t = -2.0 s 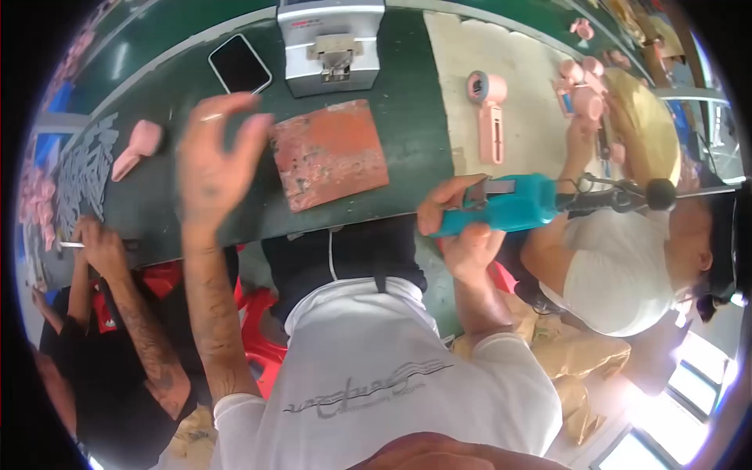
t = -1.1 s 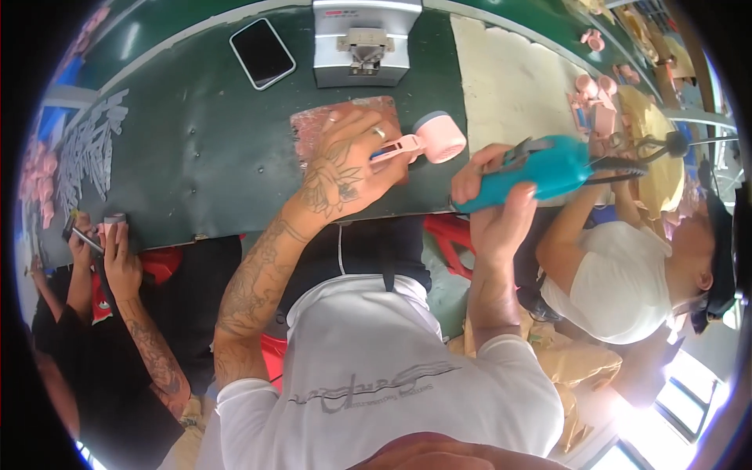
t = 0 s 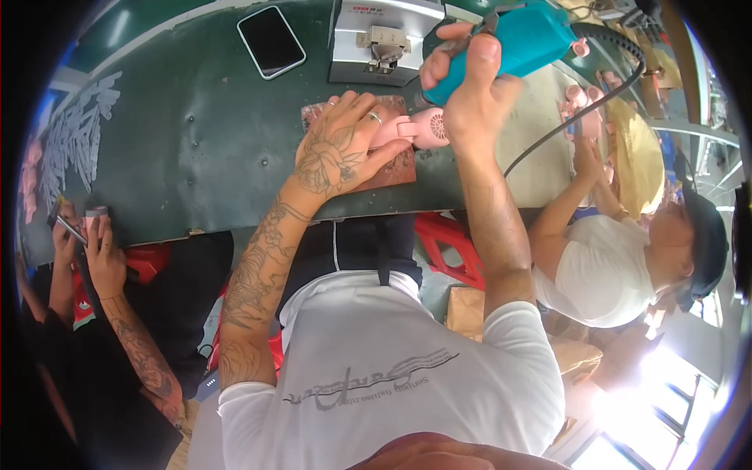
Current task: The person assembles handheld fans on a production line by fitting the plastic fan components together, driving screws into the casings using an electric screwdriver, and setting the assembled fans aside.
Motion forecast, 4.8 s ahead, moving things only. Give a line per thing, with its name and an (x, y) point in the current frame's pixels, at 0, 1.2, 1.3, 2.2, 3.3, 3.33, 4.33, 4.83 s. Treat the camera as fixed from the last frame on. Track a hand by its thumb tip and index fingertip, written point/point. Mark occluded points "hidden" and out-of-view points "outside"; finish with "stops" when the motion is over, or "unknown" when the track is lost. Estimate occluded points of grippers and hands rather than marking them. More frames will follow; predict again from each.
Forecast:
teal electric screwdriver: (508, 49) (478, 16) (465, 7) (502, 93) (532, 209) (533, 210) (528, 212) (522, 193)
pink handheld fan: (409, 128) (401, 133) (402, 136) (410, 137) (206, 137) (188, 132) hidden hidden
pink handheld fan: hidden hidden hidden hidden (509, 138) (509, 138) (512, 129) (459, 127)
left hand: (402, 148)/(385, 119) (387, 143)/(380, 119) (389, 143)/(381, 118) (388, 144)/(380, 123) (213, 151)/(219, 122) (210, 147)/(215, 118) (509, 165)/(510, 151) (412, 142)/(421, 115)
right hand: (477, 34)/(440, 37) outside/(415, 4) outside (471, 90)/(439, 79) (547, 231)/(491, 188) (541, 227)/(490, 187) (513, 231)/(478, 189) (501, 208)/(470, 173)

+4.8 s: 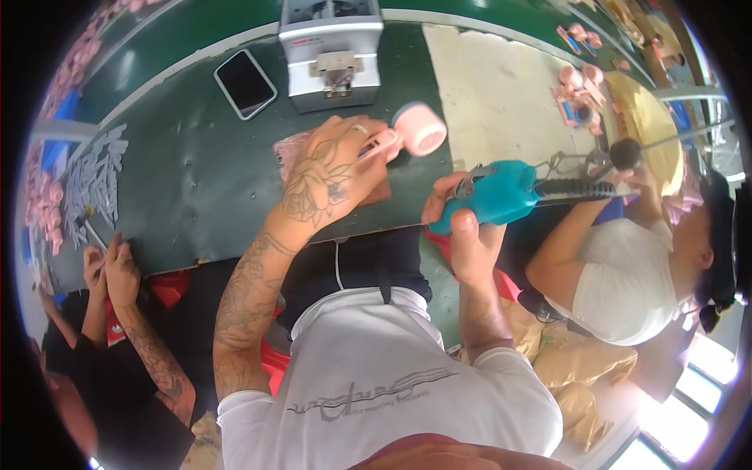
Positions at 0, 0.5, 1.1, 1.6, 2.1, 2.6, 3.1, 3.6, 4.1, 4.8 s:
teal electric screwdriver: (493, 196) (477, 119) (378, 0) (438, 47) (418, 57) (428, 47) (516, 120) (514, 176) (421, 247) (427, 241)
pink handheld fan: (401, 137) (355, 155) (354, 148) (358, 145) (354, 146) (354, 149) (373, 170) (335, 186) (330, 210) (335, 206)
pink fan handle cover: hidden hidden hidden hidden hidden hidden hidden (342, 226) (353, 253) (362, 250)
left hand: (380, 158)/(385, 129) (359, 157)/(352, 142) (372, 160)/(360, 130) (369, 158)/(361, 129) (370, 161)/(358, 134) (369, 159)/(358, 133) (367, 186)/(361, 164) (339, 196)/(338, 194) (346, 216)/(345, 219) (356, 217)/(348, 216)
right hand: (462, 217)/(440, 182) (476, 136)/(391, 99) (323, 12)/(323, 29) (385, 48)/(370, 57) (371, 66)/(369, 85) (377, 45)/(363, 62) (518, 139)/(467, 79) (567, 192)/(470, 144) (486, 296)/(395, 195) (486, 288)/(409, 219)

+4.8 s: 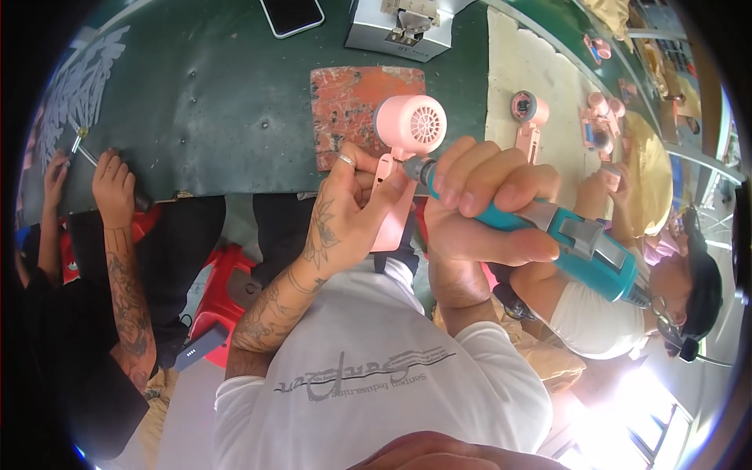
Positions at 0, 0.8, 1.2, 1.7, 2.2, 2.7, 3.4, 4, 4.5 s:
teal electric screwdriver: (546, 228) (542, 238) (550, 233) (600, 9) (551, 98) (494, 39) stops
pink handheld fan: (399, 157) (397, 157) (389, 153) (369, 147) (377, 147) (387, 148) (380, 160) (395, 180) (488, 210)
pink fan handle cover: (391, 214) (388, 214) (383, 208) (373, 199) (389, 194) (412, 187) (443, 187) (436, 196) hidden
left hand: (394, 175)/(383, 172) (392, 180)/(379, 177) (385, 171)/(375, 167) (361, 163)/(376, 152) (351, 151)/(398, 146) (379, 172)/(392, 152) (373, 176)/(394, 153) (392, 198)/(413, 177) (445, 242)/(453, 186)
right hand: (564, 282)/(501, 196) (553, 305)/(501, 206) (572, 293)/(530, 178) outside (594, 139)/(552, 66) (395, 193)/(421, 146) (423, 198)/(458, 155) (405, 204)/(436, 159) (484, 239)/(506, 214)

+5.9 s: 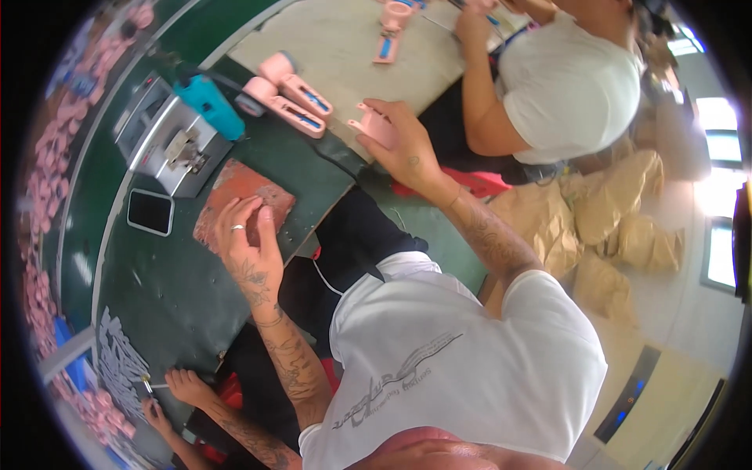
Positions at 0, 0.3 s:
pink fan handle cover: (375, 125) (418, 191)
right hand: (367, 139)/(373, 104) (412, 200)/(418, 192)

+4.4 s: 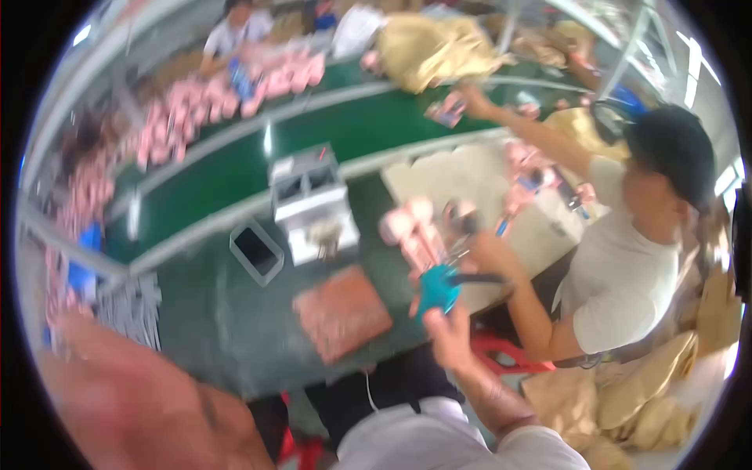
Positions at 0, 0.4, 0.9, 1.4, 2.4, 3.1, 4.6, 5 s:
teal electric screwdriver: (438, 293) (483, 294) (474, 299) (462, 294) (318, 205) (359, 235) (375, 253) (376, 255)
pink handheld fan: (405, 236) (405, 236) (409, 240) (390, 285) (361, 294) (363, 293) (354, 292) (353, 288)
left hand: (153, 467)/(100, 397) (456, 159)/(427, 160) (433, 255)/(404, 250) (383, 304)/(376, 294) (370, 304)/(356, 282) (371, 305)/(357, 282) stops
right hand: (417, 308)/(416, 271) (453, 303)/(458, 281) (448, 310)/(454, 288) (441, 306)/(441, 286) (317, 213)/(321, 212) (357, 249)/(360, 243) (377, 262)/(369, 242) (382, 268)/(375, 262)

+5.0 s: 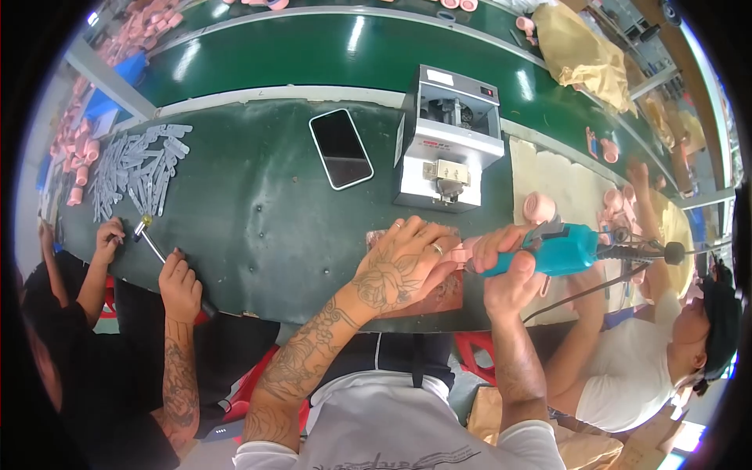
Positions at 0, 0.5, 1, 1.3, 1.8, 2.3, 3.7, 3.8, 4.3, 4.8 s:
teal electric screwdriver: (548, 253) (578, 339) (554, 344) (549, 359) (558, 310) (576, 212) (562, 324) (557, 320) (577, 223) (507, 156)
pink handheld fan: (458, 253) (427, 277) (143, 262) stops
pink handheld fan: (537, 213) (537, 213) (537, 213) (538, 225) (493, 274) (466, 270) (475, 279) (476, 281) (464, 282) (457, 269)
left hand: (447, 268)/(457, 244) (409, 283)/(424, 261) (483, 253)/(473, 232) (542, 246)/(521, 221) (459, 281)/(457, 266) (445, 274)/(443, 243) (443, 296)/(439, 278) (445, 297)/(443, 278) (450, 286)/(453, 256) (449, 277)/(440, 245)
right hand: (525, 260)/(501, 240) (582, 358)/(545, 313) (543, 367)/(514, 324) (534, 381)/(510, 339) (554, 323)/(536, 280) (555, 206)/(523, 188) (571, 346)/(536, 282) (568, 343)/(529, 286) (566, 234)/(522, 177) (485, 155)/(469, 152)

